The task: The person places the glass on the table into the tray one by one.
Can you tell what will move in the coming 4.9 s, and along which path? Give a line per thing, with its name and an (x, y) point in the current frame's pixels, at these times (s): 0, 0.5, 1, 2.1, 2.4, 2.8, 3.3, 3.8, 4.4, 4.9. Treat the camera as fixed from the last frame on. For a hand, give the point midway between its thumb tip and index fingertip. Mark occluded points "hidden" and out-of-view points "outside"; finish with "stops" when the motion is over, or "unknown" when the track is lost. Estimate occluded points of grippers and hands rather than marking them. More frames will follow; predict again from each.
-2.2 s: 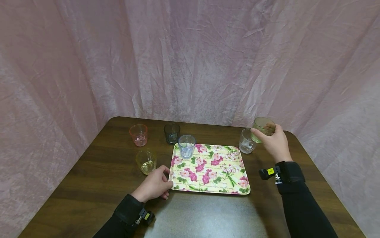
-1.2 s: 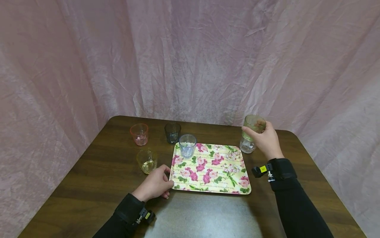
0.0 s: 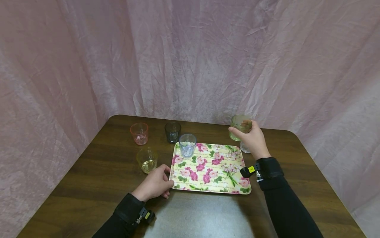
green glass: (240, 127) (232, 129) (228, 131) (219, 140) (215, 143) (213, 145) stops
right hand: (236, 124) (229, 125) (224, 129) (215, 138) (213, 141) (210, 143) (210, 143) (209, 144) (210, 142) (212, 140)

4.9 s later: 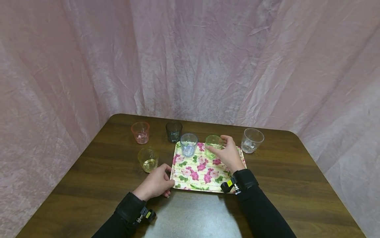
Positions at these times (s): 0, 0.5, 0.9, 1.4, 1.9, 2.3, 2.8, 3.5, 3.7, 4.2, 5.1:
right hand: (213, 140) (216, 138) (220, 134) (224, 131) (230, 129) (236, 129) (243, 129) (251, 131) (253, 131) (256, 132) (260, 136)

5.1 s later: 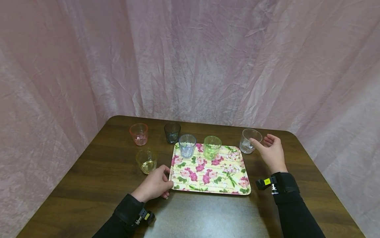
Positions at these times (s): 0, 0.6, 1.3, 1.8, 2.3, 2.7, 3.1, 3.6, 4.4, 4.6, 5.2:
right hand: (259, 136) (256, 138) (252, 138) (251, 137) (249, 137) (248, 137) (248, 137) (249, 137) (251, 134) stops

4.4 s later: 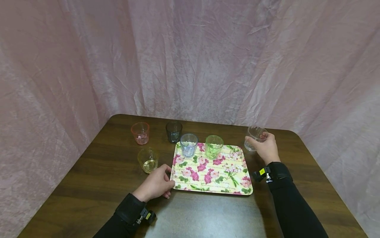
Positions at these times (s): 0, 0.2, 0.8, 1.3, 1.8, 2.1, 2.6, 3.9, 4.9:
clear glass: (255, 138) (255, 137) (254, 137) (252, 135) (249, 136) (247, 136) (242, 139) (237, 145) (236, 147)
right hand: (253, 134) (254, 133) (254, 131) (251, 131) (247, 131) (245, 132) (241, 134) (235, 143) (233, 145)

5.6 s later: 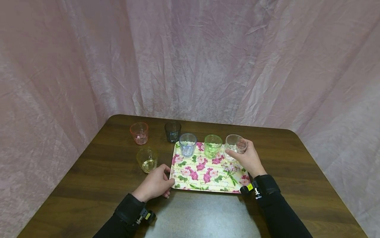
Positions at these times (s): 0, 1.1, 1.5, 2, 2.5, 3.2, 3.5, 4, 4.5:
left hand: (171, 177) (173, 166) (168, 148) (157, 138) (149, 142) (149, 152) (150, 155) stops
right hand: (233, 144) (238, 141) (243, 141) (249, 146) (251, 159) (246, 177) (245, 179) stops

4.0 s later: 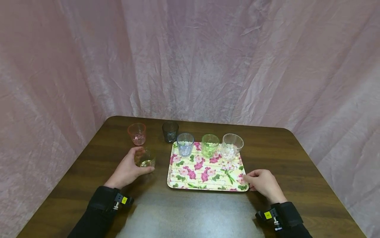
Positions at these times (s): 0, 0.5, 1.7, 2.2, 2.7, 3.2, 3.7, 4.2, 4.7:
yellow glass: (145, 160) (146, 160) (153, 150) (164, 147) (175, 147) (188, 147) (200, 148) (211, 149) (218, 151)
left hand: (147, 157) (148, 157) (155, 147) (164, 145) (175, 146) (187, 147) (199, 148) (210, 150) (217, 152)

